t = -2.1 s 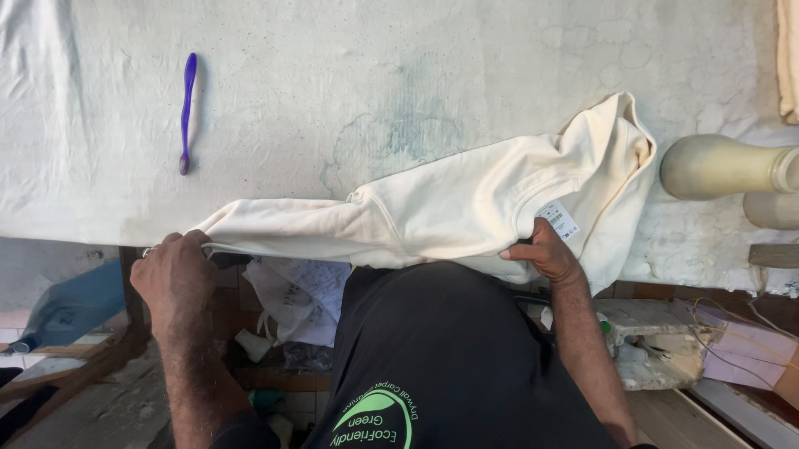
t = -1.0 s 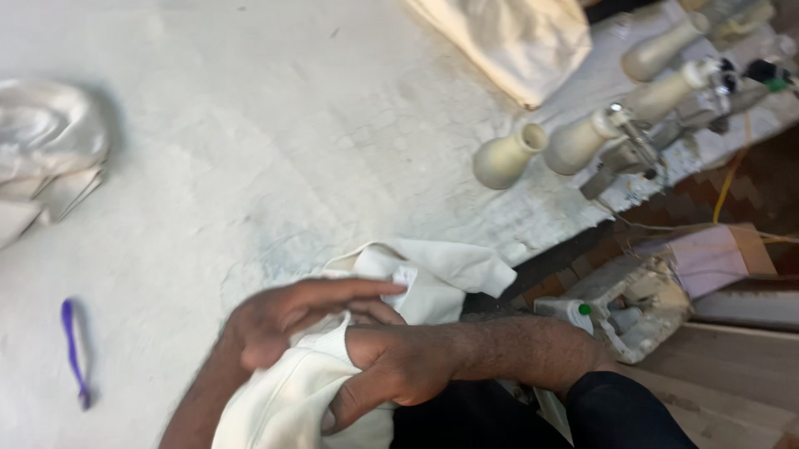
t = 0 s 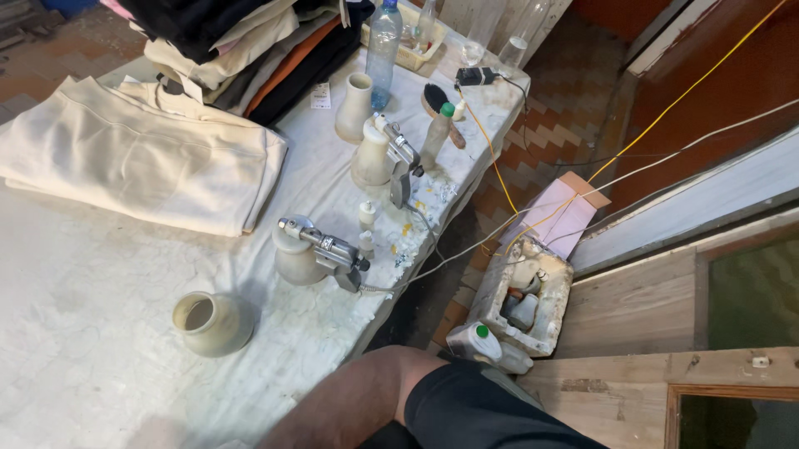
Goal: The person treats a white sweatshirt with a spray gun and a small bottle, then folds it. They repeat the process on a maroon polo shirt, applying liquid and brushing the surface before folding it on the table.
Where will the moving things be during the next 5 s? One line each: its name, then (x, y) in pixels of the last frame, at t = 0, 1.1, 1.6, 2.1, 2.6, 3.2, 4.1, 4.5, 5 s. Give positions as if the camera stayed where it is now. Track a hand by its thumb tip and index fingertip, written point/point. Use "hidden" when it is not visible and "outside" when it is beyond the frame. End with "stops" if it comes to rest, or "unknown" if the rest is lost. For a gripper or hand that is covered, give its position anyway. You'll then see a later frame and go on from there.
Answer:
cream sweatshirt: hidden (214, 337) (205, 337) (202, 361) (183, 387) (170, 413) (213, 327) (164, 408) (158, 416)
cream squeeze bottle with nozzle: (367, 215) (367, 215) (367, 215) (367, 215) (367, 215) (398, 213) (284, 307) (286, 291) (246, 294)
left hand: (114, 381)/(100, 370) (196, 284)/(180, 286) (227, 336)/(180, 301) (194, 340)/(165, 313) (237, 320)/(150, 315) (238, 314)/(168, 304) (233, 324)/(174, 300) (251, 317)/(198, 298) (244, 322)/(195, 300)
right hand: outside (233, 279)/(224, 283) (277, 344)/(283, 338) (426, 289)/(423, 289) (377, 230)/(380, 209) (400, 223)/(397, 207) (274, 326)/(275, 294) (285, 307)/(283, 279) (251, 306)/(240, 285)

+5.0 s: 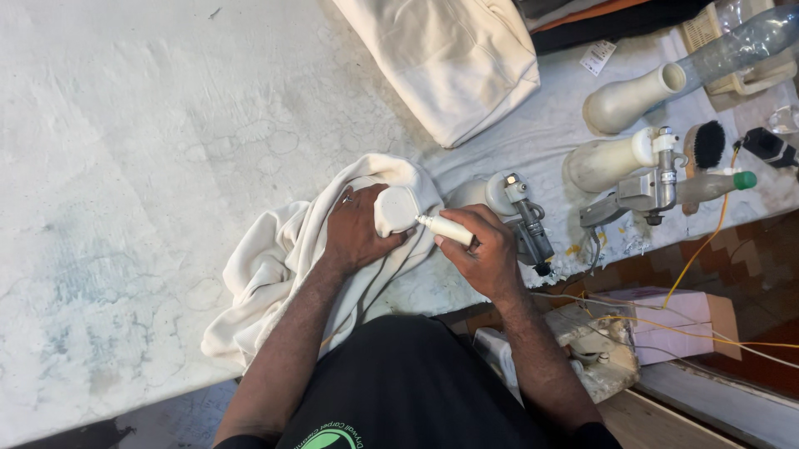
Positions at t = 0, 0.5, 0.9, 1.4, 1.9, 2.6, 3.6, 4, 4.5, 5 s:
cream squeeze bottle with nozzle: (447, 228) (448, 218) (455, 213) (424, 214) (429, 215) (444, 206) (427, 202) (428, 201) (460, 207) (444, 214)
left hand: (406, 233)/(384, 184) (409, 236)/(384, 187) (419, 226)/(394, 182) (418, 225)/(380, 189) (416, 228)/(380, 191) (413, 228)/(380, 190) (413, 233)/(370, 186) (413, 234)/(371, 186) (395, 256)/(389, 236) (410, 266)/(416, 248)
right hand: (438, 237)/(443, 213) (440, 227)/(444, 203) (446, 222)/(450, 200) (416, 221)/(420, 200) (424, 223)/(427, 202) (434, 214)/(439, 196) (423, 210)/(425, 189) (423, 209)/(426, 188) (454, 214)/(456, 194) (439, 220)/(442, 200)

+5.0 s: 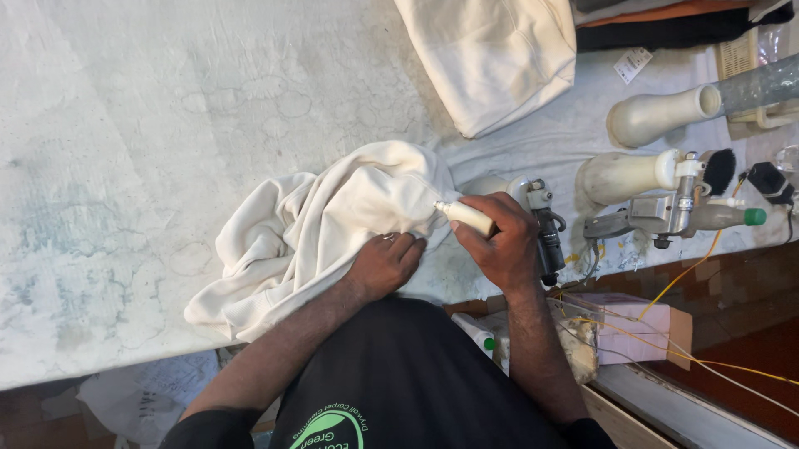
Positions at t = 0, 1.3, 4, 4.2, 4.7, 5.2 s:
cream sweatshirt: (318, 234) (319, 234) hidden (164, 55) (135, 45) outside
cream squeeze bottle with nozzle: (466, 216) (443, 215) hidden (616, 229) stops
left hand: (413, 258)/(422, 241) (409, 255)/(419, 236) (349, 217)/(342, 198) (285, 262)/(272, 245) outside outside
right hand: (457, 220)/(464, 199) (437, 225)/(441, 203) (597, 330)/(610, 326) (455, 339)/(464, 329) (259, 271)/(278, 225) (48, 68)/(72, 40)

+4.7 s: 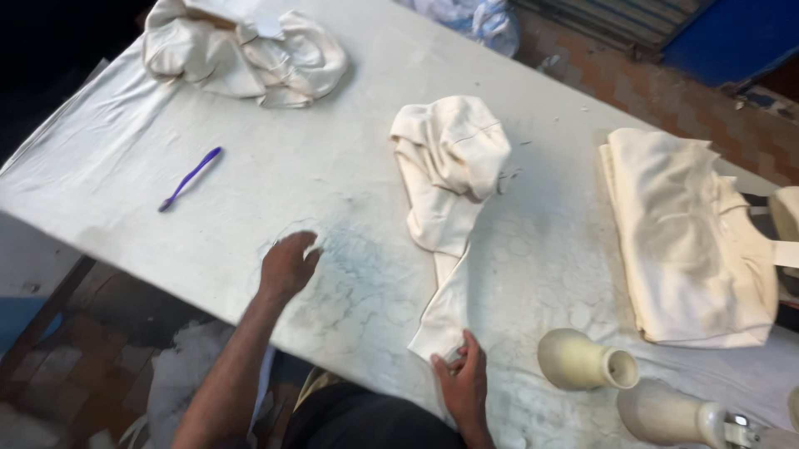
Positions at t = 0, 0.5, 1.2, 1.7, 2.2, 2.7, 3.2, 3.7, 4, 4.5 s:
cream sweatshirt: (449, 181) (453, 140) (463, 120) stops
cream sweatshirt with chest print: (243, 56) (243, 56) (262, 51) (375, 230) (409, 288) (377, 421) (428, 289) (394, 255) (376, 264) (372, 243)
left hand: (322, 244)/(315, 232) (248, 105)/(239, 94) (229, 56)/(184, 28) (349, 215)/(379, 189) (343, 265)/(297, 237) (180, 351)/(225, 309) (70, 311)/(44, 293) (249, 333)/(229, 326) (238, 345)/(227, 342) (414, 380)/(435, 340)
right hand: (434, 361)/(464, 333) (412, 176)/(429, 167) (427, 276)/(434, 268) (404, 289)/(412, 277) (460, 425)/(451, 402) outside outside (464, 412)/(488, 407) (450, 419)/(473, 407) (421, 371)/(428, 361)

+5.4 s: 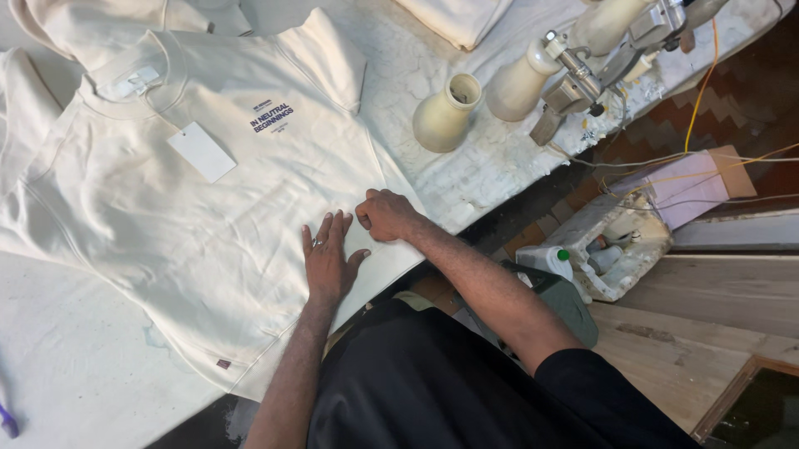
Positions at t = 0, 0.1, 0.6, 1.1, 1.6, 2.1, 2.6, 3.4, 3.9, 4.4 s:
small white dropper bottle: hidden hidden hidden hidden (559, 106) (587, 97) (429, 197) (189, 314) (163, 310) (250, 287)
left hand: (375, 246)/(346, 202) (374, 248)/(346, 204) (371, 249)/(342, 207) (369, 260)/(359, 233) (352, 263)/(339, 246) (364, 236)/(350, 228) (377, 241)/(361, 223) (209, 299)/(178, 296) (185, 295)/(151, 293) (270, 280)/(245, 274)
right hand: (373, 228)/(368, 230) (371, 227)/(368, 229) (383, 243)/(386, 236) (507, 195)/(519, 190) (542, 160)/(557, 156) (572, 90)/(581, 87) (421, 208)/(422, 191) (125, 16)/(159, 8) (179, 24)/outside (398, 366)/(353, 369)

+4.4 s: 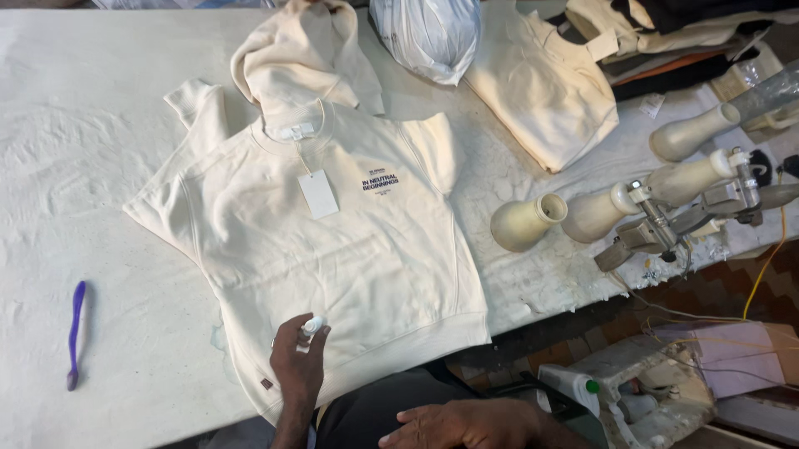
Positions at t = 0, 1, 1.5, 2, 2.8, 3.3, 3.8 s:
small white dropper bottle: (310, 329) (447, 326) (453, 318) (449, 325) (462, 316) (536, 278) (546, 261)
left hand: (327, 328)/(309, 315) (393, 353)/(372, 324) (387, 347)/(364, 327) (386, 347)/(367, 328) (385, 348)/(366, 329) (247, 347)/(234, 344) (90, 340)/(53, 337)
right hand: outside/(400, 448) (442, 332)/(439, 316) (448, 327)/(445, 313) (444, 329)/(441, 315) (453, 322)/(454, 308) (524, 280)/(536, 269) (540, 262)/(563, 246)

